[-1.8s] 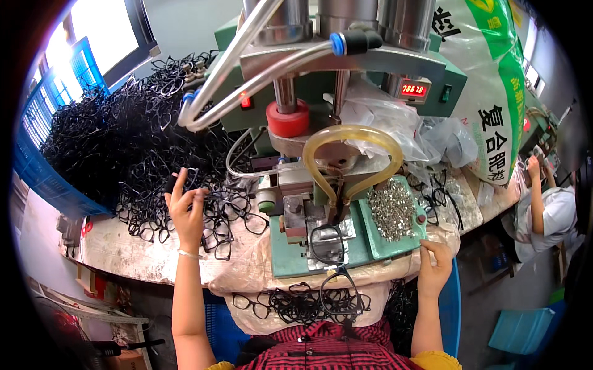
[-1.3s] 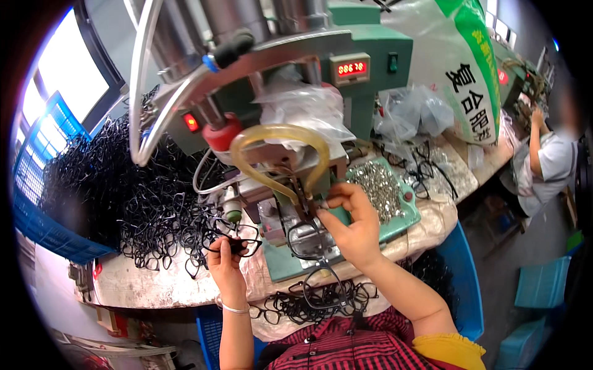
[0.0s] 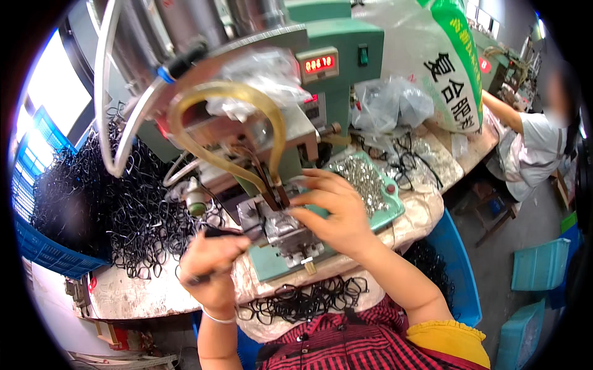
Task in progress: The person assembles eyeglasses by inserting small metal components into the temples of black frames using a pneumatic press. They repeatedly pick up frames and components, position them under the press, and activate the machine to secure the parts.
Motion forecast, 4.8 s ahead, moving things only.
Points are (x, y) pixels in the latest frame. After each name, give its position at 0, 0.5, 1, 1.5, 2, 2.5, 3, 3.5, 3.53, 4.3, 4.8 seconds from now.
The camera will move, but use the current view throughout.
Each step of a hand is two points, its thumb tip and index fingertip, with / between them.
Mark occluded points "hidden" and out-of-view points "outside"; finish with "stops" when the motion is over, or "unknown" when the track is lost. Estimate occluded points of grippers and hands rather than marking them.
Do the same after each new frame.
black eyeglass frame: (211, 259) (301, 264) (305, 260) (305, 260) (305, 260) (305, 260) hidden hidden hidden hidden hidden
black eyeglass frame: hidden hidden hidden hidden (206, 240) (179, 253) (255, 290) (295, 261) stops
left hand: (226, 253)/(230, 253) (303, 273)/(308, 264) (247, 278)/(242, 267) (188, 230)/(185, 221) (203, 231)/(204, 234) (176, 240)/(182, 231) (242, 269)/(259, 272) (303, 246)/(314, 254) (304, 245)/(315, 254) (208, 220)/(206, 216) (163, 224)/(166, 221)
right hand: (301, 211)/(306, 203) (365, 186)/(369, 184) (366, 189)/(371, 192) (357, 194)/(360, 191) (372, 187)/(372, 183) (295, 215)/(303, 188) (351, 224)/(344, 200) (362, 189)/(365, 187) (362, 189)/(365, 187) (340, 195)/(339, 188) (373, 215)/(372, 210)

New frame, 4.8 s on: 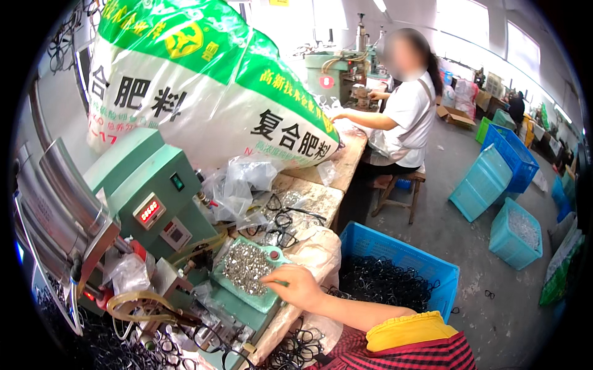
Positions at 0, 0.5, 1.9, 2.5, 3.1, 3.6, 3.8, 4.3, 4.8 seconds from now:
black eyeglass frame: hidden outside (202, 358) (209, 360) (209, 360) (209, 360) (209, 360) hidden hidden
black eyeglass frame: hidden hidden hidden hidden outside outside (138, 357) (233, 353) (231, 349)
left hand: (131, 366)/(131, 362) outside (260, 344)/(250, 355) outside (143, 367)/outside outside (142, 355)/(138, 354) (239, 354)/(233, 346) outside
right hand: (269, 284)/(266, 281) (209, 310)/(205, 297) (253, 262)/(250, 260) (245, 267)/(240, 261) (268, 288)/(260, 283) (203, 316)/(196, 286) (200, 323)/(192, 290) (257, 274)/(256, 268) (267, 255)/(265, 251)

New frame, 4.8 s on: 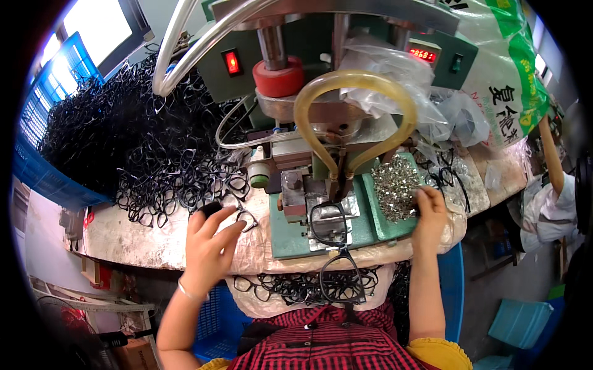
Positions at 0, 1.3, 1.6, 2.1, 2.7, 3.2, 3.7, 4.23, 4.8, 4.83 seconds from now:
black eyeglass frame: hidden (219, 205) (224, 198) (334, 252) (334, 251) (334, 251) (334, 251) hidden hidden hidden
black eyeglass frame: hidden hidden hidden hidden hidden hidden (211, 187) (194, 191) (333, 248) (335, 248)
left hand: (234, 236)/(240, 225) (192, 206)/(202, 198) (229, 205)/(237, 193) (331, 261)/(343, 253) (266, 201)/(252, 183) (212, 178)/(209, 177) (207, 176)/(206, 170) (194, 169)/(214, 174) (343, 234)/(349, 246) (345, 233)/(351, 246)
right hand: (420, 193)/(421, 188) (343, 194)/(358, 166) (335, 210)/(351, 170) (404, 190)/(411, 188) (398, 209)/(397, 203) (427, 222)/(427, 217) (357, 190)/(360, 177) (335, 198)/(353, 162) (398, 187)/(401, 182) (400, 187)/(402, 183)

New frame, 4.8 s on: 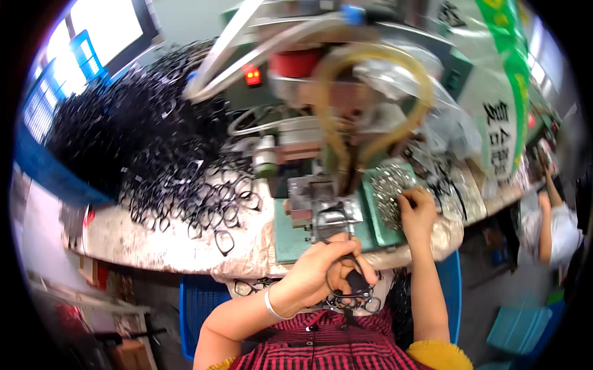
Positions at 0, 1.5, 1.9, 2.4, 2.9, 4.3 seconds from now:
black eyeglass frame: hidden hidden hidden (205, 196) (337, 254) (342, 253)
left hand: (352, 237)/(356, 249) (245, 195)/(241, 192) (245, 187)/(238, 181) (214, 194)/(218, 198) (336, 263)/(355, 254) (222, 185)/(225, 189)
right hand: (403, 198)/(405, 194) (378, 210)/(381, 201) (352, 202)/(366, 178) (405, 234)/(414, 218) (411, 199)/(412, 195) (389, 218)/(391, 211)

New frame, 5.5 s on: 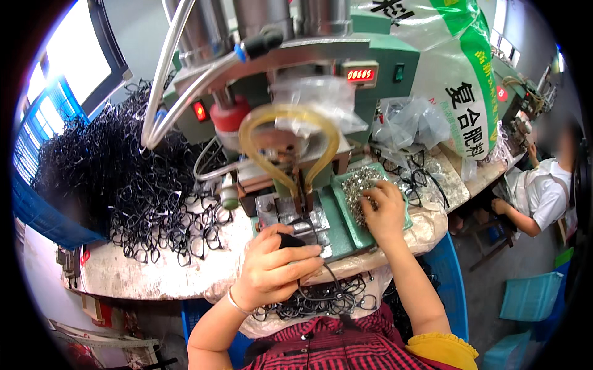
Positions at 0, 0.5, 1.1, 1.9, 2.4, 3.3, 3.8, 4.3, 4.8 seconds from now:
black eyeglass frame: (309, 259) (323, 261) (323, 261) hidden hidden hidden hidden hidden hidden
black eyeglass frame: hidden hidden (198, 241) (207, 211) (309, 257) (311, 259) (311, 259) (311, 259) hidden
black eyeglass frame: hidden hidden hidden hidden hidden hidden (188, 224) (210, 235) (254, 258)
left hand: (311, 269)/(319, 262) (177, 256)/(172, 250) (216, 236)/(207, 233) (203, 216)/(209, 207) (312, 262)/(325, 249) (202, 224)/(198, 221) (191, 213)/(186, 208) (203, 233)/(207, 228) (271, 256)/(267, 259)
right hand: (365, 200)/(368, 195) (398, 195)/(391, 193) (404, 229)/(405, 221) (309, 213)/(323, 178) (372, 202)/(376, 196) (360, 191)/(362, 185) (402, 228)/(404, 223) (316, 208)/(326, 187) (325, 222)/(326, 193)

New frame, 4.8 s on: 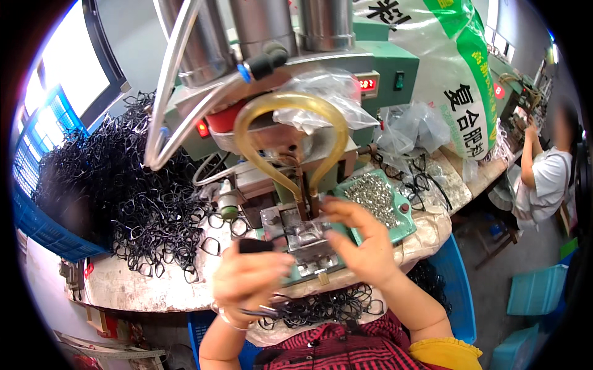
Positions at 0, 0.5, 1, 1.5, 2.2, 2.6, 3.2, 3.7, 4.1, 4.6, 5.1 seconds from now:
black eyeglass frame: (264, 273) (321, 272) (317, 271) (317, 271) (317, 271) hidden hidden hidden hidden hidden hidden
black eyeglass frame: (220, 250) (220, 250) (220, 250) (220, 250) (224, 261) (239, 268) (321, 269) (320, 270) (320, 270) (320, 270) hidden
black eyeglass frame: hidden hidden hidden hidden hidden hidden hidden hidden (218, 234) (213, 252) (212, 237)
left hand: (280, 270)/(277, 273) (320, 279)/(331, 270) outside (211, 307)/(221, 315) (224, 248)/(221, 254) (224, 279)/(223, 279) (310, 286)/(307, 282) (200, 210)/(197, 206) (221, 224)/(216, 226) (208, 244)/(207, 245) (212, 248)/(214, 237)
right hand: (331, 232)/(332, 204) (382, 210)/(382, 204) (383, 207)/(382, 201) (403, 221)/(403, 214) (317, 222)/(332, 188) (316, 230)/(325, 202) (376, 213)/(379, 209) (380, 205)/(380, 201) (404, 211)/(404, 204) (343, 221)/(342, 213) (313, 224)/(330, 187)

